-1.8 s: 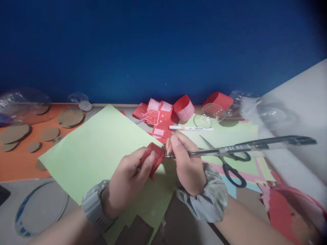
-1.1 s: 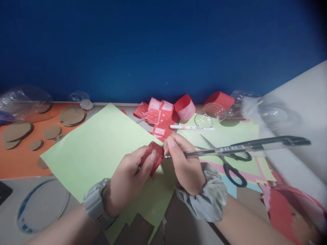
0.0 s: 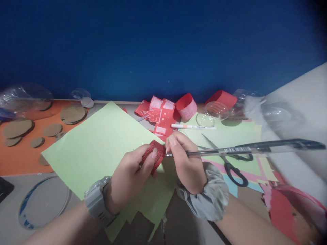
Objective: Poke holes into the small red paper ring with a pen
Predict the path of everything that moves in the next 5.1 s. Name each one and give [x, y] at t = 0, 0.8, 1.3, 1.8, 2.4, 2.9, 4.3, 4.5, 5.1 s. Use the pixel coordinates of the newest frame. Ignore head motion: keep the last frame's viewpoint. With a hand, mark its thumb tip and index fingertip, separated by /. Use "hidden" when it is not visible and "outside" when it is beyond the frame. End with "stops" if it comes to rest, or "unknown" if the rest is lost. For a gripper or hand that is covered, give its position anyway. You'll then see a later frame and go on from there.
small red paper ring with dark lines: [155, 154] [155, 154] [154, 154] [154, 154] [154, 154] [154, 154] [156, 149] [163, 151] [158, 152]
black and clear pen: [239, 150] [239, 164] [239, 164] [239, 165] [238, 167] [237, 175] [261, 166] [267, 172] [266, 168]
left hand: [156, 152]/[153, 168] [157, 151]/[153, 167] [157, 151]/[153, 168] [157, 150]/[153, 168] [157, 151]/[152, 168] [157, 151]/[152, 167] [161, 154]/[167, 160] [169, 164]/[177, 164] [163, 157]/[167, 165]
right hand: [170, 138]/[173, 154] [165, 145]/[168, 159] [165, 145]/[168, 160] [165, 145]/[168, 160] [164, 147]/[168, 162] [162, 149]/[167, 165] [186, 135]/[182, 153] [195, 133]/[187, 152] [194, 133]/[183, 151]

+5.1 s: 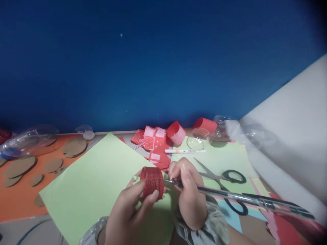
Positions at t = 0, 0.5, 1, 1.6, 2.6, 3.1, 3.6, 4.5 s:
black and clear pen: [239, 197] [204, 167] [206, 168] [202, 166] [205, 170] [209, 175] [215, 179] [225, 191]
left hand: [157, 189]/[162, 196] [155, 183]/[160, 202] [152, 183]/[152, 200] [152, 182]/[151, 198] [152, 183]/[150, 198] [151, 184]/[148, 200] [151, 183]/[149, 198] [149, 184]/[161, 197]
right hand: [181, 164]/[174, 181] [165, 161]/[167, 180] [164, 161]/[165, 179] [161, 161]/[164, 178] [159, 164]/[165, 182] [158, 168]/[163, 185] [160, 168]/[164, 184] [177, 162]/[170, 178]

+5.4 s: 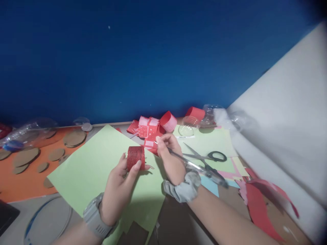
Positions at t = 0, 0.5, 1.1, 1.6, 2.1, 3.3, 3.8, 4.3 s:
small red paper ring with dark lines: [136, 157] [138, 160] [140, 164] stops
black and clear pen: [193, 165] [183, 156] [185, 152] [184, 156] [183, 151] [180, 150] stops
left hand: [140, 160]/[145, 165] [137, 157]/[145, 159] [145, 163]/[145, 172] stops
right hand: [157, 137]/[158, 144] [149, 141]/[149, 146] [156, 143]/[156, 155] [151, 147]/[155, 156] [151, 147]/[156, 155] [149, 148]/[156, 157] stops

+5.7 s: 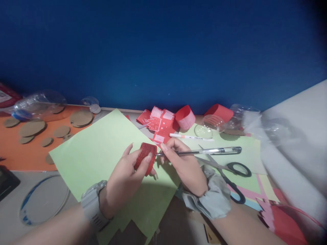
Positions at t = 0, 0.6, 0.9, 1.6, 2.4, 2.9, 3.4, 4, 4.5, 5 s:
small red paper ring with dark lines: [147, 157] [145, 152] [146, 149] [148, 152] [151, 156] stops
black and clear pen: [199, 152] [203, 150] [204, 150] [207, 156] [208, 152] stops
left hand: [152, 155]/[152, 168] [145, 147]/[154, 159] [149, 149]/[159, 159] [152, 156]/[158, 159] [155, 157]/[158, 173] stops
right hand: [161, 143]/[167, 156] [172, 137]/[173, 149] [173, 136]/[172, 149] [168, 140]/[166, 149] [163, 144]/[169, 153] [163, 144]/[169, 152] [161, 147]/[169, 155] [162, 145]/[168, 154] [161, 147]/[168, 156] [161, 148]/[168, 157]

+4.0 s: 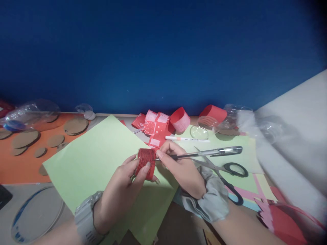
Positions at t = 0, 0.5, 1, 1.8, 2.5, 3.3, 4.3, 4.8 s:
black and clear pen: [199, 154] [199, 154] [199, 155] [200, 157] [200, 155] [209, 159] [205, 155] [204, 156]
right hand: [156, 150]/[163, 159] [155, 152]/[163, 161] [155, 153]/[163, 162] [153, 158]/[161, 165] [162, 148]/[165, 161] [161, 149]/[166, 162] [157, 150]/[164, 161] [157, 150]/[164, 161]

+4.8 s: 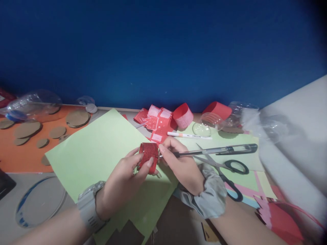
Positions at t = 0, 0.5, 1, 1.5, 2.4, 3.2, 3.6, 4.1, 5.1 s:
small red paper ring with dark lines: [148, 156] [148, 156] [148, 156] [148, 155] [148, 156] [148, 156] [148, 152] [142, 156] [150, 148]
black and clear pen: [207, 151] [205, 150] [203, 149] [204, 151] [206, 153] [204, 153] [212, 162] [209, 194] [216, 199]
left hand: [153, 159]/[156, 171] [153, 159]/[156, 171] [152, 158]/[154, 171] [152, 158]/[154, 169] [152, 158]/[153, 170] [153, 158]/[153, 169] [152, 162]/[161, 162] [152, 168]/[157, 167] [145, 161]/[150, 162]
right hand: [159, 144]/[166, 156] [157, 147]/[166, 158] [156, 150]/[165, 161] [154, 152]/[163, 162] [155, 152]/[164, 161] [154, 155]/[163, 164] [163, 139]/[164, 148] [149, 159]/[156, 165] [151, 157]/[163, 163]

